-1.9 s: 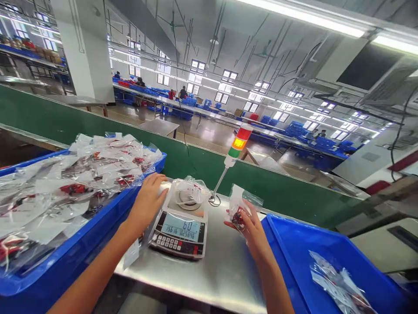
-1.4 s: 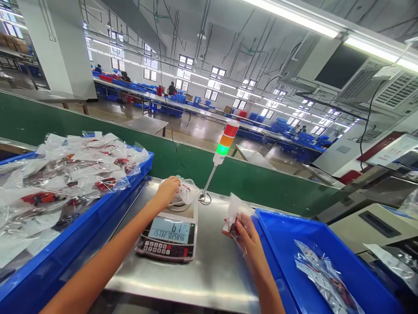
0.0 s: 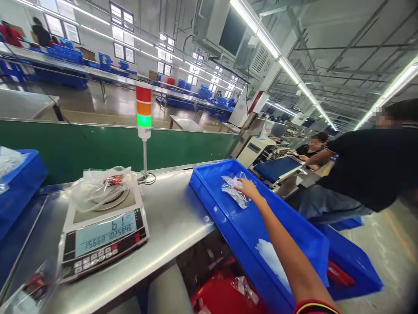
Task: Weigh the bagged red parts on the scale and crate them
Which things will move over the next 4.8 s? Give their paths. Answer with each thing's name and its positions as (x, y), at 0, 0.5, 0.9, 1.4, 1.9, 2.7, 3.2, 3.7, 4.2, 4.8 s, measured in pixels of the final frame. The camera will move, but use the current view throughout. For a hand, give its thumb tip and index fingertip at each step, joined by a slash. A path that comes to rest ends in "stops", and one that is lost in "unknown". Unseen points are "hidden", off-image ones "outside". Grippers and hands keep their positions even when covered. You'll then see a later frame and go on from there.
clear bag of red parts: (104, 188) (104, 188) (104, 188) (104, 188) (104, 188) (112, 183) hidden hidden hidden hidden
clear bag of red parts: hidden (238, 187) (238, 189) (190, 205) (187, 203) (182, 197) (99, 191) (99, 191) (111, 184) (10, 171)
clear bag of red parts: hidden hidden hidden hidden hidden (165, 217) (165, 217) (165, 217) (182, 202) (97, 187)
right hand: (234, 187)/(236, 180) (238, 199)/(236, 192) (240, 194)/(238, 193) (198, 221)/(195, 210) (200, 213)/(200, 213) (189, 189)/(192, 190) (123, 195)/(114, 197) (191, 194)/(189, 191) (187, 216)/(187, 207) (143, 189)/(141, 188)

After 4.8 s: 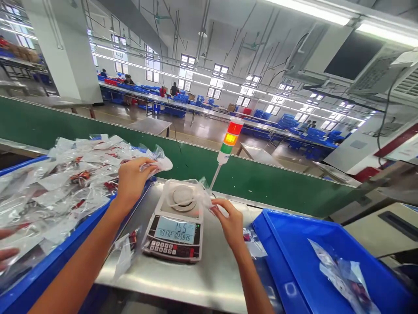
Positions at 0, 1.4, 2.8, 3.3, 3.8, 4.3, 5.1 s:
clear bag of red parts: (204, 195) (191, 190) hidden hidden hidden hidden hidden
clear bag of red parts: (253, 243) (249, 226) (191, 192) (186, 192) (186, 192) (186, 194) hidden
clear bag of red parts: hidden hidden hidden (320, 306) (319, 280) (318, 251) (184, 194)
left hand: (155, 165)/(156, 165) (188, 192)/(190, 193) (196, 196)/(196, 196) unknown
right hand: (214, 207)/(211, 204) (247, 229)/(251, 221) (325, 304)/(314, 295) (313, 309)/(317, 288) unknown

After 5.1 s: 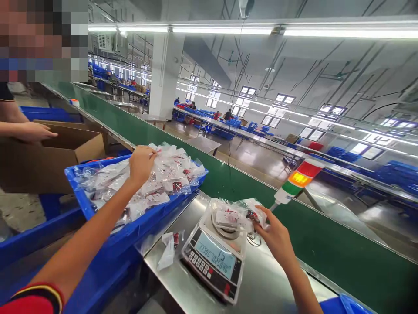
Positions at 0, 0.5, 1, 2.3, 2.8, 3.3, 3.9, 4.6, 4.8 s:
clear bag of red parts: (253, 212) (281, 233) (297, 275) (232, 214) (232, 214) (232, 214) (236, 210) hidden hidden
clear bag of red parts: hidden hidden hidden hidden hidden outside (321, 254) (231, 215) (231, 215)
left hand: (155, 155)/(157, 157) (207, 193)/(208, 193) (235, 217)/(240, 212) unknown
right hand: (256, 222)/(254, 208) (277, 238)/(286, 232) (293, 280)/(299, 271) outside outside outside (321, 278)/(323, 267) (267, 244)/(262, 233) (273, 252)/(270, 250)

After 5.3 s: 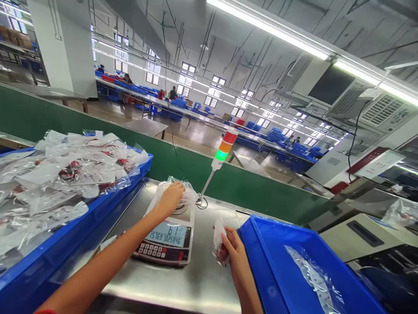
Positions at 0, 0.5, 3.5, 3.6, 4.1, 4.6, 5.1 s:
clear bag of red parts: (221, 242) (200, 196) (184, 193) (183, 193) (139, 203) (176, 260) (178, 278)
clear bag of red parts: hidden hidden hidden (315, 247) (180, 195) stops
left hand: (180, 195)/(185, 196) (179, 196)/(181, 195) (178, 192)/(182, 192) (180, 189)/(181, 192) (132, 204)/(128, 207) (165, 249)/(167, 257) (173, 263)/(178, 268)
right hand: (220, 231)/(218, 230) (199, 189)/(200, 190) unknown

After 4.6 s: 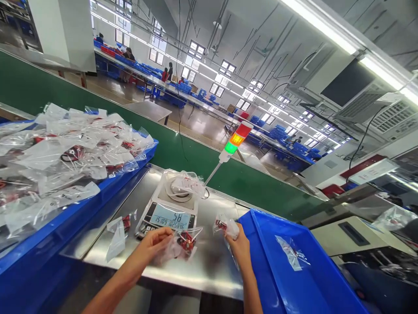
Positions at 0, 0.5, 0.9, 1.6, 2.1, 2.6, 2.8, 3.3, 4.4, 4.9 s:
clear bag of red parts: (182, 244) (183, 260) (185, 263) (229, 256) (182, 185) (182, 185) (182, 185) (185, 185) hidden hidden
clear bag of red parts: (188, 184) (188, 184) (188, 184) (184, 183) (122, 144) hidden hidden hidden hidden hidden
clear bag of red parts: hidden (231, 246) (231, 246) (231, 246) (231, 246) (231, 246) (231, 246) (238, 244) (182, 187) (182, 187)
left hand: (175, 235)/(173, 241) (181, 248)/(183, 251) (173, 242)/(168, 259) (199, 191)/(205, 182) (99, 125)/(102, 130) (111, 125)/(103, 132) (151, 150)/(150, 145) (189, 194)/(192, 192) (1, 181)/(7, 187) (173, 196)/(174, 184)

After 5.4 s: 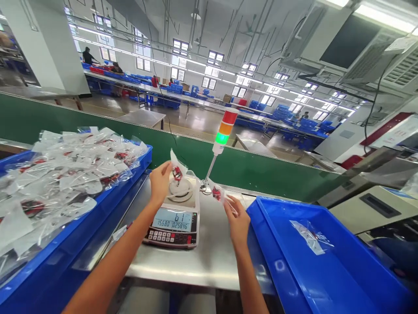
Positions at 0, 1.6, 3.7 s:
clear bag of red parts: (221, 194) (184, 183) hidden
clear bag of red parts: (311, 236) (313, 232) (179, 185)
left hand: (172, 166)/(176, 165) (155, 228)/(154, 207) (129, 229)/(142, 217)
right hand: (225, 202)/(225, 196) (304, 228)/(306, 234) (219, 204)/(216, 200)

